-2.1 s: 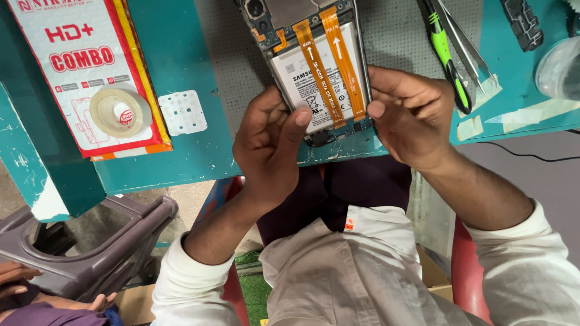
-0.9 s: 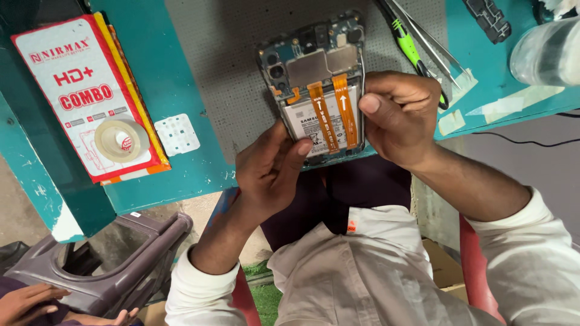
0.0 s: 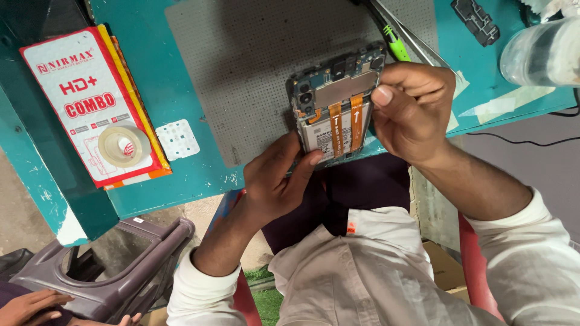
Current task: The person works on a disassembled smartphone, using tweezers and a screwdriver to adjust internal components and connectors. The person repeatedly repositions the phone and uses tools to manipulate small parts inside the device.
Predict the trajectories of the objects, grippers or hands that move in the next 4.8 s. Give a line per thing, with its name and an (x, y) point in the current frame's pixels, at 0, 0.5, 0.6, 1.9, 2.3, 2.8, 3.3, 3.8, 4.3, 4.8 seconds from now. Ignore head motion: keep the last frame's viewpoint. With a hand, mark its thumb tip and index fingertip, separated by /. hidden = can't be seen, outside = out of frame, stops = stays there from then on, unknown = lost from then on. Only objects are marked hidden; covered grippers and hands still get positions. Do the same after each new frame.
opened smartphone with orange flex cables: (335, 107) (334, 110) (337, 110) (292, 70) (310, 117) (293, 107) (301, 106) (298, 101) (295, 96) (291, 93)
left hand: (317, 155)/(306, 133) (317, 155)/(307, 133) (316, 156)/(307, 134) (294, 133)/(285, 105) (243, 125)/(252, 95) (243, 117)/(249, 87) (236, 123)/(224, 102) (257, 132)/(224, 94) (274, 148)/(228, 88) (266, 142)/(231, 87)
right hand: (383, 91)/(373, 90) (383, 89)/(371, 85) (382, 88)/(371, 86) (328, 120)/(317, 90) (344, 105)/(332, 72) (340, 162)/(306, 67) (339, 135)/(318, 67) (341, 134)/(314, 59) (332, 134)/(307, 69) (317, 129)/(296, 85)

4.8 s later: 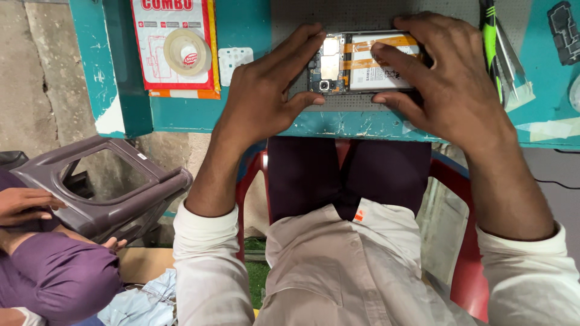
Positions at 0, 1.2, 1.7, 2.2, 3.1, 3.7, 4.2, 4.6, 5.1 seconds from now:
opened smartphone with orange flex cables: (372, 62) (370, 60) (372, 59) (369, 58) (377, 55) (374, 62) (372, 61) (367, 80) (364, 90)
left hand: (323, 105)/(322, 33) (322, 98)/(324, 66) (312, 85)/(327, 79) (344, 111)/(316, 97) (340, 105)/(331, 64) (326, 87)/(333, 67) (325, 84)/(328, 61) (341, 96)/(291, 20) (353, 123)/(309, 22)
right hand: (377, 107)/(380, 55) (367, 104)/(374, 68) (365, 100)/(377, 60) (362, 100)/(370, 57) (364, 95)/(385, 55) (368, 108)/(387, 60) (399, 74)/(388, 54) (372, 102)/(385, 81) (381, 102)/(381, 87)

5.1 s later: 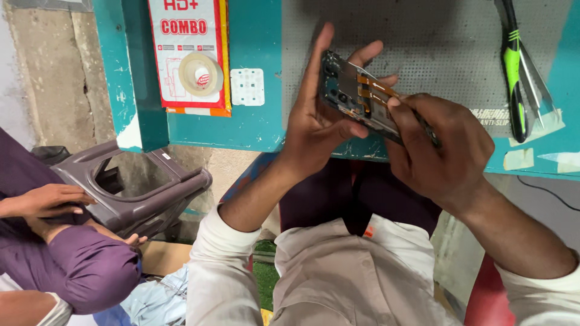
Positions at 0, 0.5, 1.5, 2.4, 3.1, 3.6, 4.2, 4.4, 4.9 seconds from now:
opened smartphone with orange flex cables: (376, 101) (369, 100) (368, 97) (351, 99) (362, 98) (355, 96) (362, 101) (357, 96) (353, 119)
metal tweezers: (535, 80) (535, 80) (535, 80) hidden (445, 52) (398, 52) stops
left hand: (363, 135)/(323, 32) (371, 133)/(316, 33) (361, 137)/(314, 33) (343, 120)/(316, 43) (353, 117)/(327, 39) (361, 124)/(329, 42) (365, 137)/(335, 47) (365, 135)/(334, 52) (361, 145)/(336, 84)
right hand: (394, 114)/(393, 100) (394, 114)/(390, 97) (387, 118)/(389, 97) (534, 91)/(542, 78) (471, 88)/(475, 72) (371, 95)/(372, 83) (361, 98)/(365, 88) (363, 106)/(364, 93) (358, 129)/(357, 113)

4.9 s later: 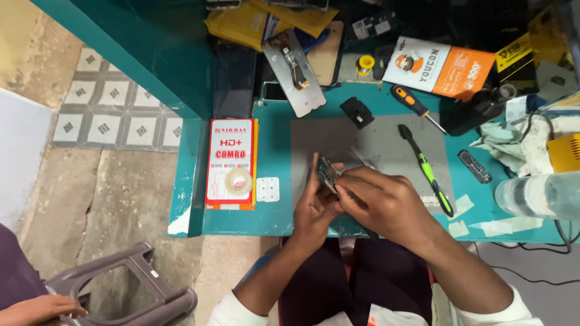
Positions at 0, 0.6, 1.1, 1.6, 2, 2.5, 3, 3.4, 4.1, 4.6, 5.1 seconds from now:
opened smartphone with orange flex cables: (335, 184) (341, 164) (343, 154) (348, 156) (348, 157) (346, 158) (342, 149) (341, 147) (345, 151) stops
metal tweezers: (364, 160) (364, 160) (364, 160) (364, 160) (375, 126) (382, 114) (369, 127) (364, 125) (345, 119) (342, 123) (344, 123)
left hand: (341, 204)/(317, 156) (344, 189)/(319, 125) (347, 179)/(321, 114) (345, 175)/(320, 112) (346, 176)/(320, 117) (346, 178)/(319, 119) (342, 169)/(318, 116) (343, 169)/(318, 116) (348, 173)/(318, 119) stops
right hand: (341, 191)/(340, 179) (353, 177)/(352, 156) (357, 173)/(365, 147) (376, 155)/(395, 129) (399, 148)/(404, 138) (438, 143)/(438, 119) (427, 156)/(411, 152) (423, 155)/(401, 157) (403, 138)/(400, 131) (402, 138)/(413, 119) (402, 135)/(414, 118)

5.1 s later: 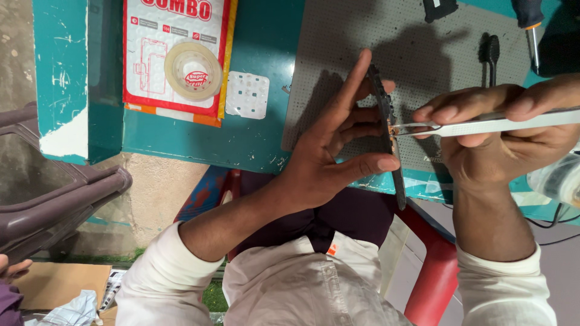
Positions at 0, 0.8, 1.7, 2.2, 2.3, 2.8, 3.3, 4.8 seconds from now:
metal tweezers: (494, 125) (493, 126) (492, 139) (491, 139) (491, 139) (490, 132) (487, 129) (477, 166)
right hand: (479, 120)/(511, 98) (480, 117)/(513, 97) (480, 141)/(487, 114) (476, 148)/(496, 105) (475, 147)/(493, 106) (473, 127)/(485, 103) (476, 132)/(460, 116) (454, 167)/(464, 141)

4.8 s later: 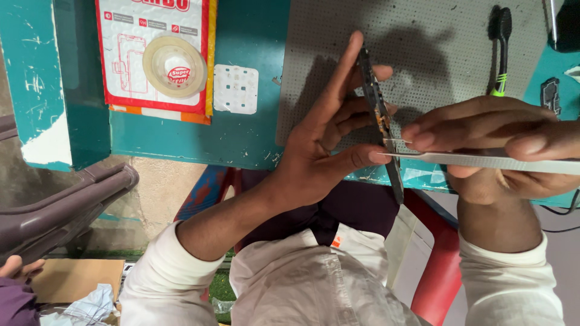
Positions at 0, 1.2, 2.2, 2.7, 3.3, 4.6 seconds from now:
metal tweezers: (485, 161) (477, 167) (468, 191) (440, 207) (418, 227) (418, 225)
left hand: (381, 161)/(343, 57) (378, 162)/(343, 59) (380, 173)/(350, 66) (369, 178)/(349, 68) (363, 169)/(359, 76) (363, 175)/(360, 82)
right hand: (459, 160)/(471, 132) (452, 179)/(492, 155) (440, 181)/(437, 164) (416, 191)/(442, 187) (399, 209)/(403, 194) (400, 211)/(415, 205)

